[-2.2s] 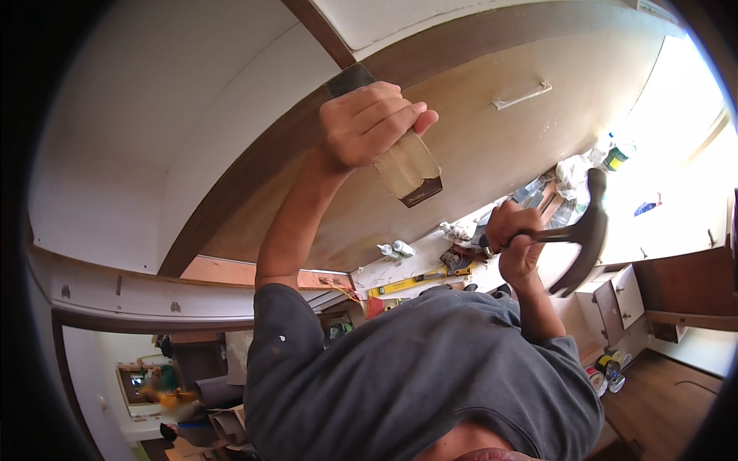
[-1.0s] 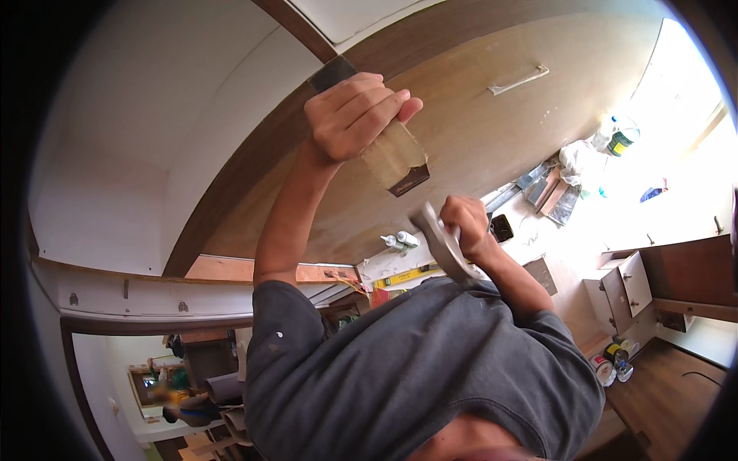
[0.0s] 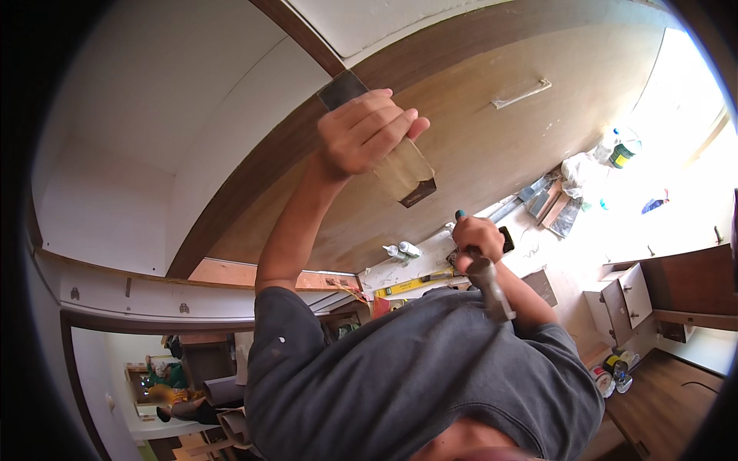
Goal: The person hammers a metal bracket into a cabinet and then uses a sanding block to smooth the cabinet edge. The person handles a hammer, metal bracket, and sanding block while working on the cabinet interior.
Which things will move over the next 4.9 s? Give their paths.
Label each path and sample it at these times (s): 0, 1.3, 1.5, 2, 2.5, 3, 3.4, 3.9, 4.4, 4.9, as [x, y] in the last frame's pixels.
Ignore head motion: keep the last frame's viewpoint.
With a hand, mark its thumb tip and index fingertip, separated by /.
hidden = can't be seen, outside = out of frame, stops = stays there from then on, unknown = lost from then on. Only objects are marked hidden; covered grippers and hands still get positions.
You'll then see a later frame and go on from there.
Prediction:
claw hammer: [482, 267] [576, 268] [575, 270] [584, 279] [579, 303] [585, 332] [621, 297] [652, 243] [651, 195] [622, 233]
flat steel blade with taped grip: [382, 143] [496, 202] [496, 202] [515, 205] [519, 216] [550, 241] [592, 208] [614, 173] [597, 139] [560, 169]
left hand: [422, 121]/[417, 114] [356, 78]/[344, 81] [365, 96]/[335, 93] [349, 74]/[323, 68] [354, 74]/[330, 71] [336, 86]/[327, 82] [328, 79]/[318, 86] [330, 76]/[259, 84] [350, 81]/[324, 86] [420, 173]/[417, 167]
right hand: [453, 267]/[459, 237] [528, 237]/[521, 246] [529, 239]/[524, 248] [545, 246]/[537, 252] [545, 264]/[534, 266] [564, 291]/[555, 292] [610, 253]/[598, 254] [638, 207]/[626, 213] [628, 169]/[618, 174] [593, 207]/[580, 209]

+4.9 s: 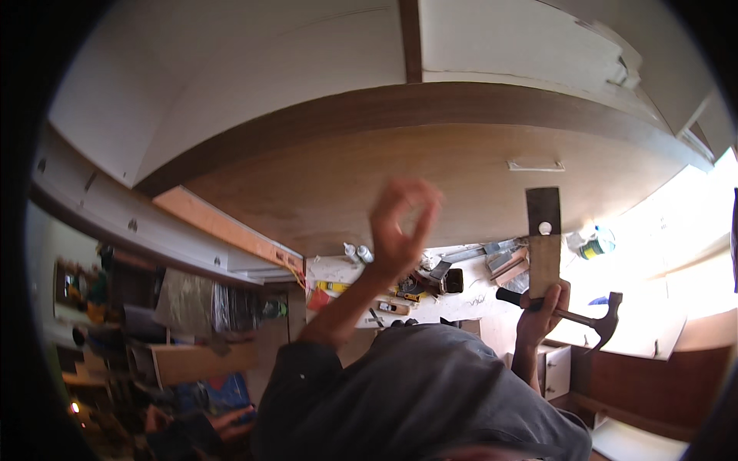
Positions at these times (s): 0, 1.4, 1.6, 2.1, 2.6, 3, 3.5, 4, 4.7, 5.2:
claw hammer: [573, 317] [491, 309] [505, 307] [511, 285] [511, 287] [508, 288] [518, 285] stops
flat steel blade with taped grip: [544, 247] [409, 285] [384, 304] [387, 335] [390, 367] [426, 345] [482, 287] [483, 268] [571, 117] [556, 110]
left hand: [438, 204]/[437, 197] [401, 251]/[411, 261] [392, 282]/[389, 296] [356, 386]/[346, 399] [394, 349]/[390, 358] [427, 325]/[425, 333] [476, 269]/[478, 265] [464, 250]/[474, 258] [539, 126]/[539, 120] [524, 125]/[524, 110]
right hand: [560, 288]/[547, 285] [486, 315]/[486, 322] [499, 313]/[503, 315] [507, 293]/[511, 289] [504, 296]/[508, 291] [495, 298]/[502, 292] [499, 297]/[492, 273] [500, 288]/[495, 235] [573, 137]/[548, 93] [564, 127]/[535, 95]

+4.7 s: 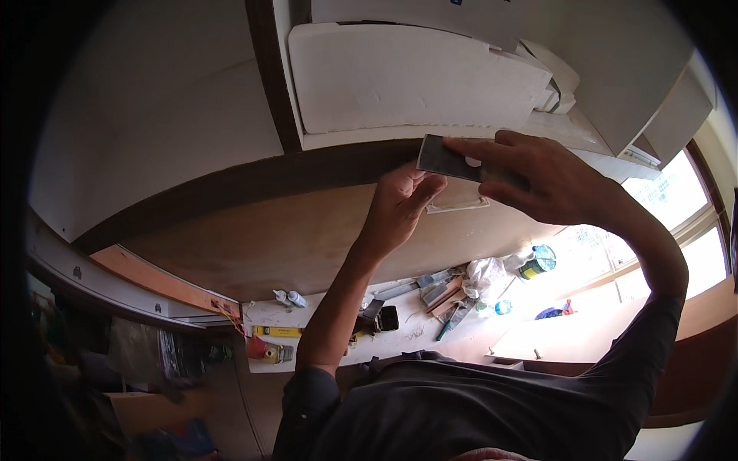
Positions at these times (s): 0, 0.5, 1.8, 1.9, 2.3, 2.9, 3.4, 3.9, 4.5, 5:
flat steel blade with taped grip: [482, 165] [463, 159] [470, 146] [469, 145] [472, 144] [475, 179] [493, 202] [517, 229] [525, 238] [487, 187]
left hand: [440, 181]/[447, 168] [422, 182]/[431, 158] [430, 180]/[438, 160] [431, 181]/[439, 159] [434, 179]/[441, 163] [440, 213]/[418, 157] [472, 255]/[418, 149] [470, 231]/[439, 193] [480, 240]/[447, 216] [448, 188]/[429, 191]
right hand: [481, 192]/[453, 140] [468, 182]/[438, 144] [480, 173]/[428, 131] [480, 174]/[428, 132] [476, 167]/[426, 130] [468, 219]/[455, 143] [482, 251]/[472, 159] [556, 216]/[477, 242] [538, 190]/[487, 257] [483, 211]/[467, 137]

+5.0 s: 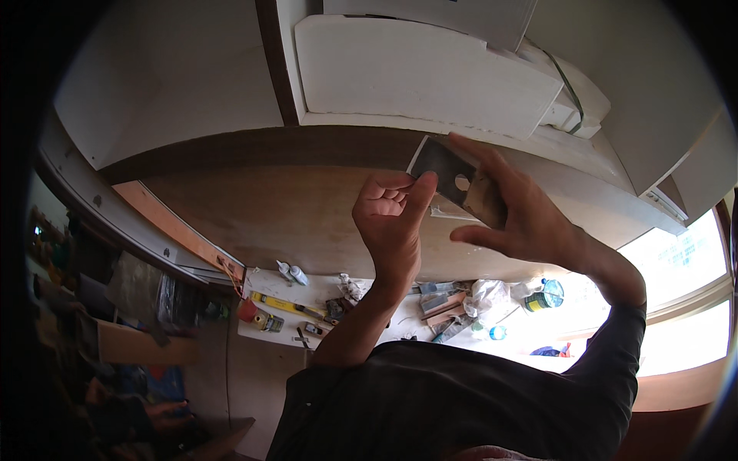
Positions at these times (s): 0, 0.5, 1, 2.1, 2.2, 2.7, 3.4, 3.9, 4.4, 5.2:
flat steel blade with taped grip: [469, 188] [451, 152] [455, 153] [443, 145] [442, 146] [445, 142] [442, 148] [438, 145] [423, 140] [422, 144]
left hand: [430, 183]/[411, 183] [407, 169]/[435, 157] [401, 166]/[424, 157] [393, 163]/[423, 160] [391, 161]/[420, 160] [398, 154]/[421, 166] [387, 167]/[417, 150] [376, 159]/[411, 149] [370, 155]/[403, 155] [374, 163]/[396, 138]
right hand: [459, 211]/[454, 134] [447, 170]/[423, 135] [454, 172]/[419, 133] [428, 163]/[406, 120] [432, 165]/[404, 121] [430, 165]/[411, 127] [445, 172]/[405, 129] [431, 171]/[407, 125] [408, 159]/[386, 120] [406, 159]/[390, 125]

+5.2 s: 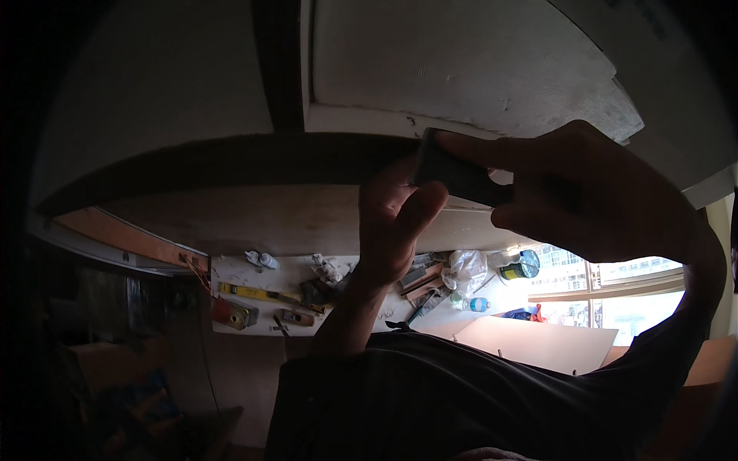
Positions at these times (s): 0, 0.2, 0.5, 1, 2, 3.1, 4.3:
flat steel blade with taped grip: [507, 181] [503, 179] [503, 178] [489, 167] [470, 160] [458, 163] [447, 159]
left hand: [430, 199]/[447, 149] [425, 197]/[442, 144] [417, 194]/[438, 144] [397, 186]/[435, 170] [386, 180]/[428, 158] [377, 188]/[412, 167] [348, 184]/[388, 162]
right hand: [498, 215]/[451, 136] [497, 212]/[447, 134] [504, 211]/[444, 132] [478, 201]/[424, 124] [458, 204]/[409, 122] [460, 202]/[411, 132] [441, 201]/[401, 125]

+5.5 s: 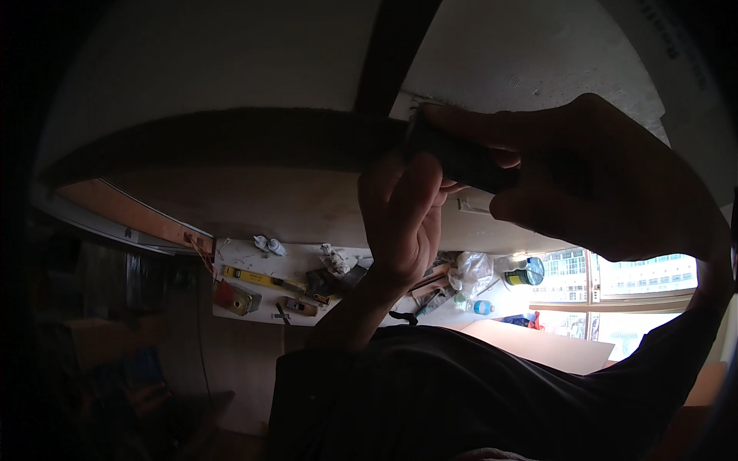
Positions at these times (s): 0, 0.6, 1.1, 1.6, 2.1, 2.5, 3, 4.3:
flat steel blade with taped grip: [512, 164] [494, 140] [503, 147] [503, 155] [554, 189] [548, 341] [538, 342] [582, 316]
left hand: [386, 178]/[439, 142] [382, 156]/[428, 150] [389, 177]/[438, 154] [376, 180]/[423, 147] [374, 216]/[445, 160] [380, 134]/[412, 64] [399, 126]/[382, 112] [537, 264]/[548, 224]
right hand: [497, 202]/[465, 130] [479, 173]/[434, 107] [497, 185]/[446, 115] [492, 184]/[454, 110] [555, 259]/[493, 127] [559, 379]/[526, 313] [552, 361]/[520, 312] [589, 335]/[574, 284]

